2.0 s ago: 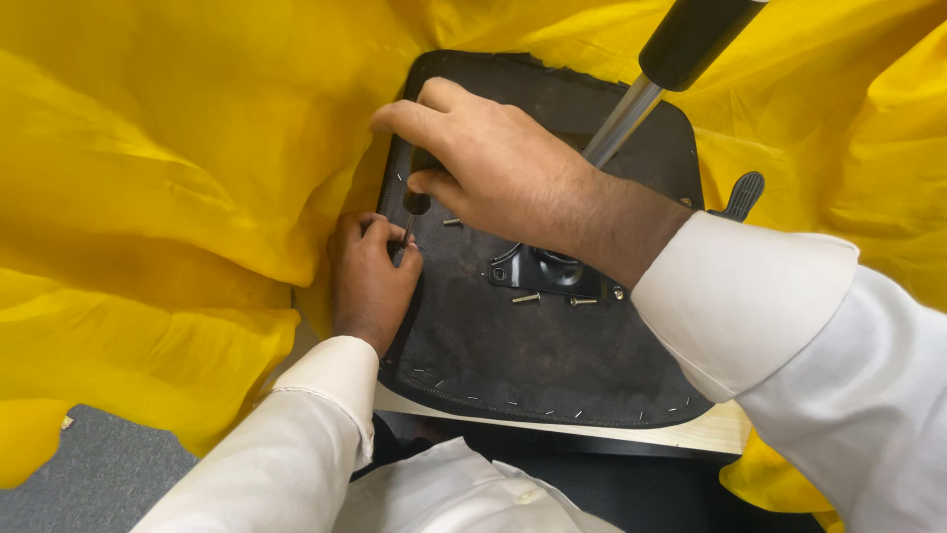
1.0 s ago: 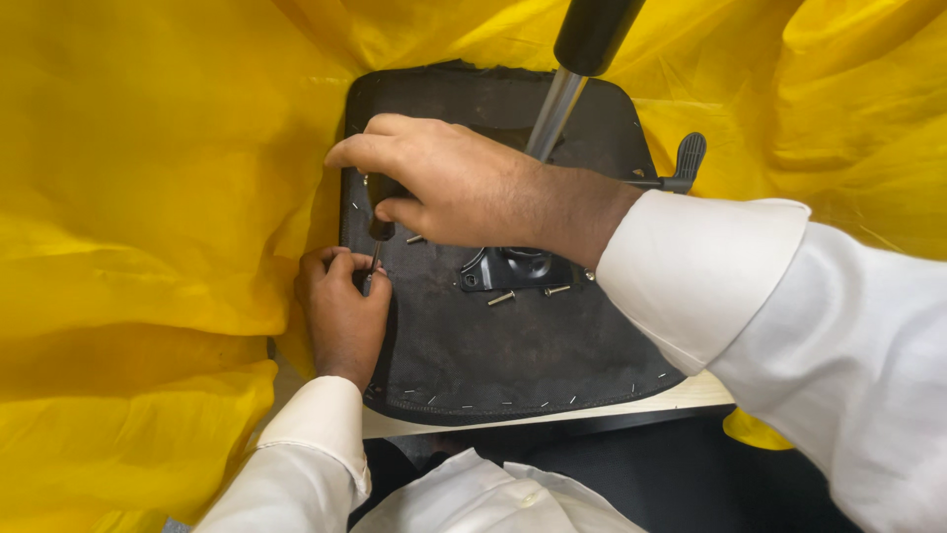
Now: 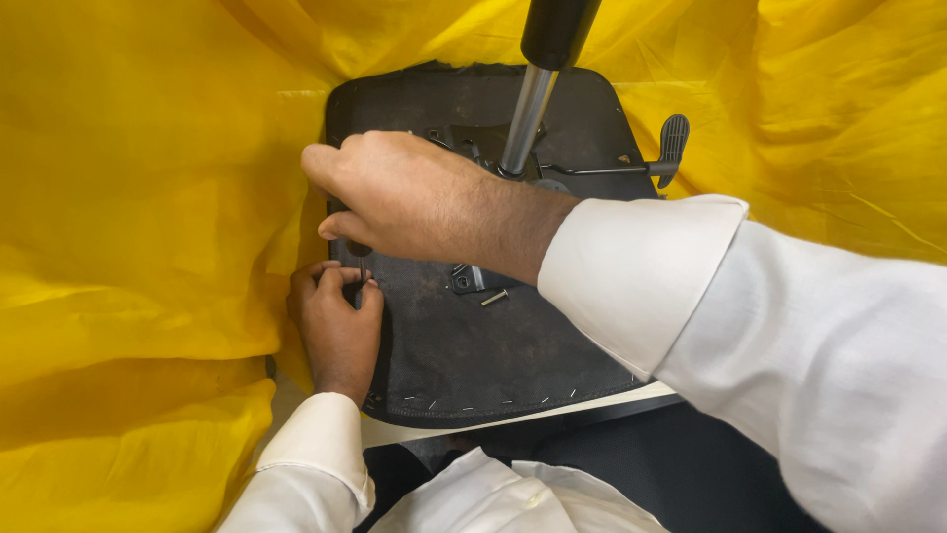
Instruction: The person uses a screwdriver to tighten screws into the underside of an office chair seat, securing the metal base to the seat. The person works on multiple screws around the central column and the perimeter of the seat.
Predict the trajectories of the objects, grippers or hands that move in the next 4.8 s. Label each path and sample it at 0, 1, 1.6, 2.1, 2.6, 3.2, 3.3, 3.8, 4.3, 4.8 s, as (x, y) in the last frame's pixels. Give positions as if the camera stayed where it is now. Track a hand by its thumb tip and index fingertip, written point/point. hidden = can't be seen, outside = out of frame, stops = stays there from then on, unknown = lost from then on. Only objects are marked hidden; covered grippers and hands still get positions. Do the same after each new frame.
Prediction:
right hand: (324, 234)/(336, 184) (309, 238)/(335, 186) (330, 244)/(322, 197) (383, 228)/(332, 183) (352, 241)/(332, 202) (333, 242)/(306, 186) (332, 237)/(335, 185) (315, 234)/(320, 173) (320, 225)/(309, 197) (333, 217)/(343, 180)

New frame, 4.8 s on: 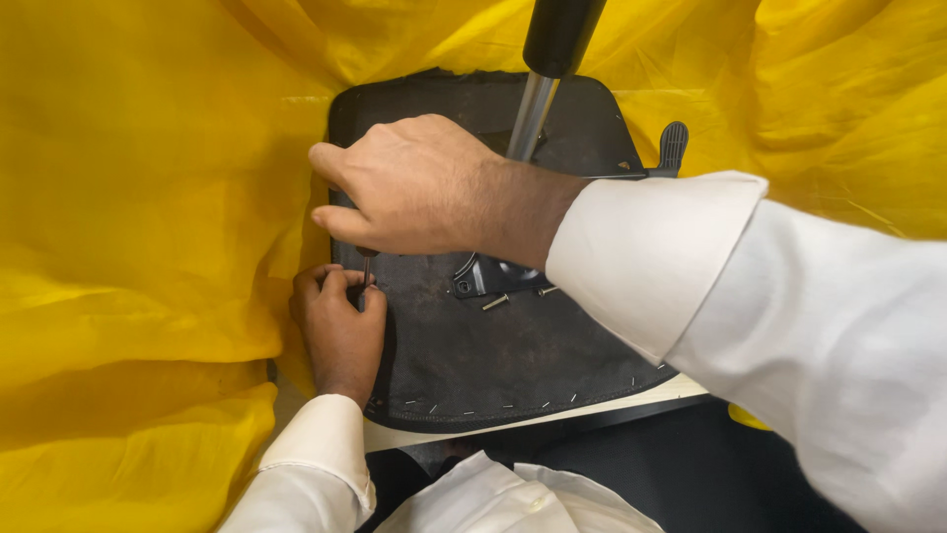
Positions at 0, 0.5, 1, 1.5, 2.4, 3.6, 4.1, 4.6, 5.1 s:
black-handled screwdriver: (365, 247) (373, 248) (375, 237) (388, 229) (375, 236) (386, 245) (376, 232) (367, 243) (366, 237)
right hand: (340, 217)/(351, 181) (357, 218)/(352, 178) (392, 232)/(351, 212) (415, 223)/(368, 199) (384, 238)/(344, 214) (405, 244)/(365, 233) (381, 233)/(344, 214) (379, 243)/(339, 227) (366, 228)/(334, 190)

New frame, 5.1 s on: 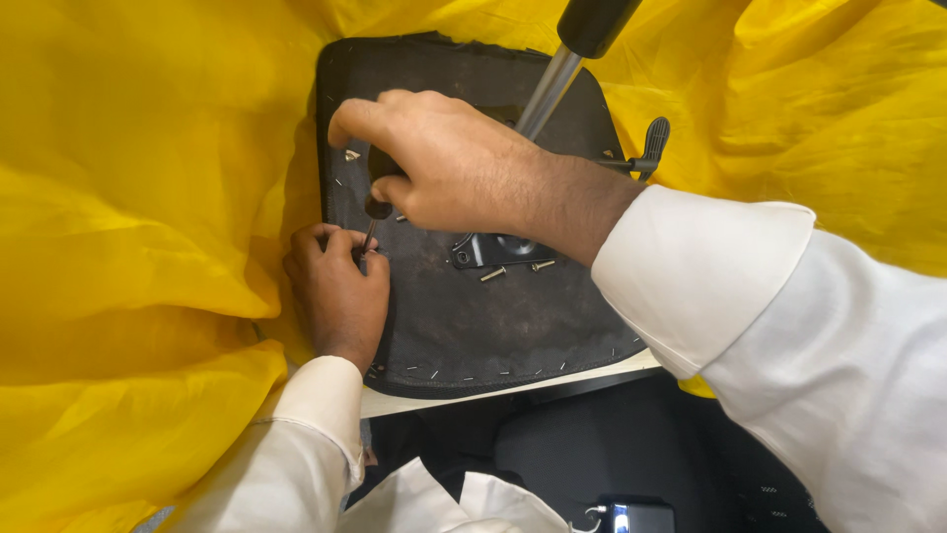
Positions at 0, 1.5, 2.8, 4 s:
black-handled screwdriver: (380, 195) (459, 188) (554, 193) (676, 196)
silver screw: (363, 253) hidden hidden (389, 245)
left hand: (375, 256)/(368, 250) (377, 257)/(364, 250) (448, 258)/(457, 240) (500, 275)/(500, 261)
right hand: (381, 186)/(350, 142) (453, 195)/(449, 140) (544, 210)/(551, 155) (682, 198)/(706, 155)

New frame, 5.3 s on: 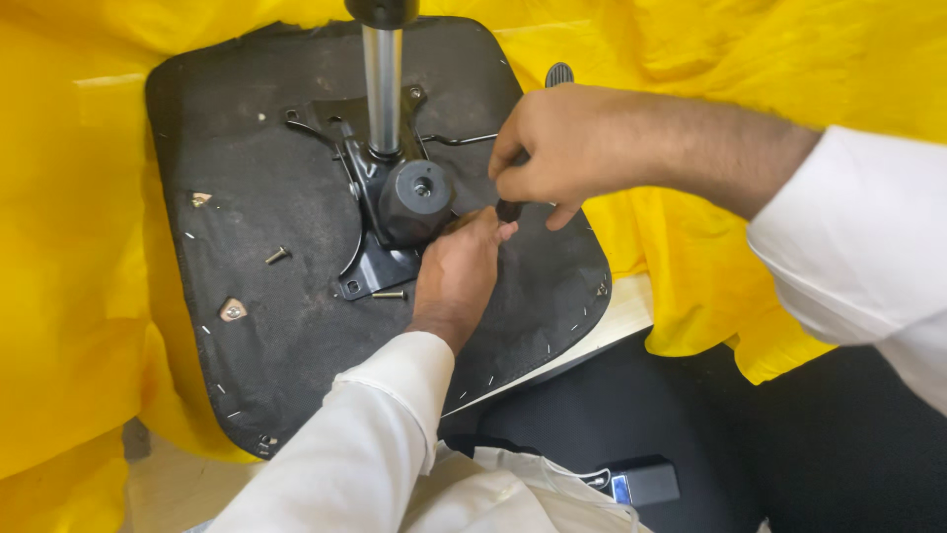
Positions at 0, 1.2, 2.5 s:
black-handled screwdriver: (512, 201) (519, 201) (546, 195)
left hand: (508, 225)/(499, 230) (489, 244)/(489, 237) (474, 266)/(491, 226)
right hand: (508, 193)/(513, 190) (519, 205)/(543, 214) (561, 205)/(546, 201)

